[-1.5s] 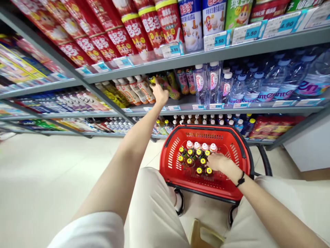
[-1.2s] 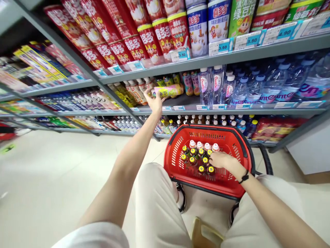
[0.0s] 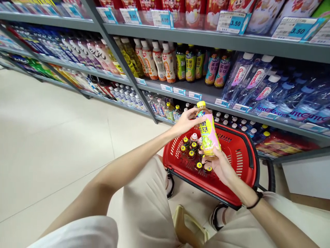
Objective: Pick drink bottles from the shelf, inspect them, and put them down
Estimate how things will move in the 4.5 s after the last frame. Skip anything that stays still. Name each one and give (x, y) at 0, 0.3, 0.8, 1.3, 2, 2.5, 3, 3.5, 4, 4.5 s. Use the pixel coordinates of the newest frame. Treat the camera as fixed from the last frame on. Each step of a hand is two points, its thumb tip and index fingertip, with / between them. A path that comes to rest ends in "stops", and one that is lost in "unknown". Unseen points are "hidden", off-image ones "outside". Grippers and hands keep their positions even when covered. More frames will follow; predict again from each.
left hand: (207, 119)/(206, 113) (203, 114)/(204, 110) (204, 114)/(203, 111) (204, 116)/(200, 113) (205, 116)/(199, 113) (201, 113)/(203, 110) (200, 112)/(205, 113) (198, 113)/(205, 114) (200, 110)/(203, 112) (198, 109)/(199, 109)
right hand: (212, 148)/(205, 147) (212, 148)/(205, 146) (220, 144)/(209, 148) (224, 144)/(209, 150) (220, 144)/(207, 151) (216, 148)/(205, 149) (202, 157)/(211, 146) (203, 156)/(215, 145) (205, 154)/(209, 147) (225, 142)/(211, 149)

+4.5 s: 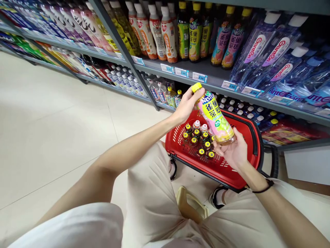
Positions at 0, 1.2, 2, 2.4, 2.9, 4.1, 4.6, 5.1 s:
Nestea bottle with yellow and pink label: (214, 115) (211, 122) (209, 113) (210, 116) (212, 118) (207, 115) (207, 118) (206, 120)
left hand: (204, 89)/(204, 90) (213, 99)/(205, 101) (200, 83)/(197, 94) (205, 85)/(206, 93) (205, 87)/(205, 92) (197, 89)/(195, 92) (195, 89)/(197, 94) (199, 92)/(205, 100)
right hand: (231, 128)/(215, 134) (223, 131)/(210, 142) (219, 133)/(217, 133) (230, 130)/(213, 144) (230, 130)/(216, 151) (232, 125)/(220, 129) (214, 142)/(226, 127) (215, 142)/(221, 123)

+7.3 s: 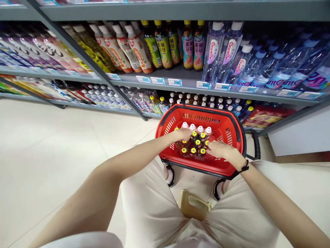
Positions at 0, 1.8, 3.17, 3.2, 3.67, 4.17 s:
clear Ganten water bottle with white cap: (212, 53) (208, 56) (196, 124) (196, 125) (193, 133) (189, 134)
left hand: (191, 140)/(189, 139) (184, 130)/(182, 129) (196, 110)/(196, 96) (196, 111)/(196, 97) (203, 127)/(198, 108) (200, 121)/(197, 110)
right hand: (207, 151)/(208, 149) (199, 55)/(210, 35) (204, 131)/(191, 149) (204, 132)/(193, 151) (198, 146)/(207, 168) (185, 144)/(191, 167)

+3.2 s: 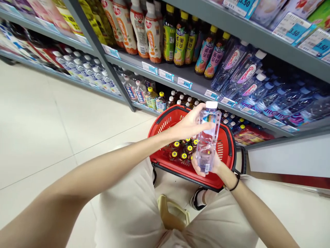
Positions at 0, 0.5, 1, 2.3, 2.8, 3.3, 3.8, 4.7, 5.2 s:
clear Ganten water bottle with white cap: (208, 138) (210, 149) (208, 150) (205, 126) (212, 142) (217, 155) (216, 159) (209, 152) (209, 152)
left hand: (215, 126)/(214, 110) (226, 147)/(219, 125) (227, 141)/(219, 126) (203, 103)/(198, 111) unknown
right hand: (205, 143)/(192, 162) (201, 158)/(207, 184) (187, 154)/(190, 180) (204, 142)/(214, 130) unknown

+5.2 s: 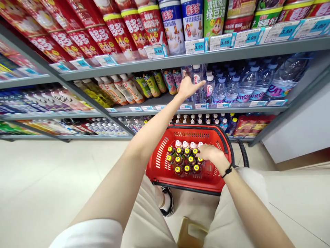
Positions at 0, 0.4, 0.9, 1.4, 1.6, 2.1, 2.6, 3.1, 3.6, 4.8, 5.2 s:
clear Ganten water bottle with white cap: (197, 84) (193, 87) (175, 118) (170, 136) (170, 140) (174, 144) (174, 144) (172, 140) (165, 133) stops
left hand: (203, 83)/(193, 79) (200, 90)/(190, 77) (167, 106)/(165, 100) (160, 118)/(170, 117) (168, 125)/(170, 120) (174, 130)/(172, 123) (174, 129)/(172, 124) (167, 120)/(171, 121) (142, 111)/(160, 112) (133, 112)/(153, 108) (132, 111)/(149, 110)
right hand: (198, 155)/(200, 152) (196, 153)/(197, 152) (179, 145)/(171, 152) (179, 141)/(164, 159) (180, 143)/(167, 159) (183, 145)/(167, 164) (184, 145)/(168, 165) (180, 143)/(169, 158) (176, 145)/(175, 146) (177, 152)/(185, 136) (177, 151)/(183, 139)

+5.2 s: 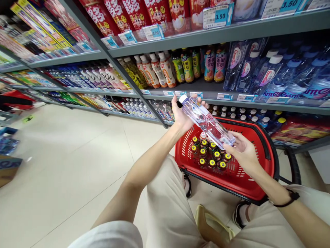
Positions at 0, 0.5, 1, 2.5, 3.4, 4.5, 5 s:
clear Ganten water bottle with white cap: (207, 123) (207, 123) (214, 123) (217, 127) (216, 124) (248, 159) (233, 168)
left hand: (177, 94)/(195, 95) (177, 93)/(196, 95) (190, 94)/(200, 94) (205, 101)/(206, 99) (208, 103)/(207, 100) (254, 176)/(269, 151) (252, 157)/(242, 133)
right hand: (222, 145)/(227, 133) (228, 139)/(222, 140) (237, 133)/(223, 140) (234, 134)/(223, 138) (235, 133)/(224, 143) unknown

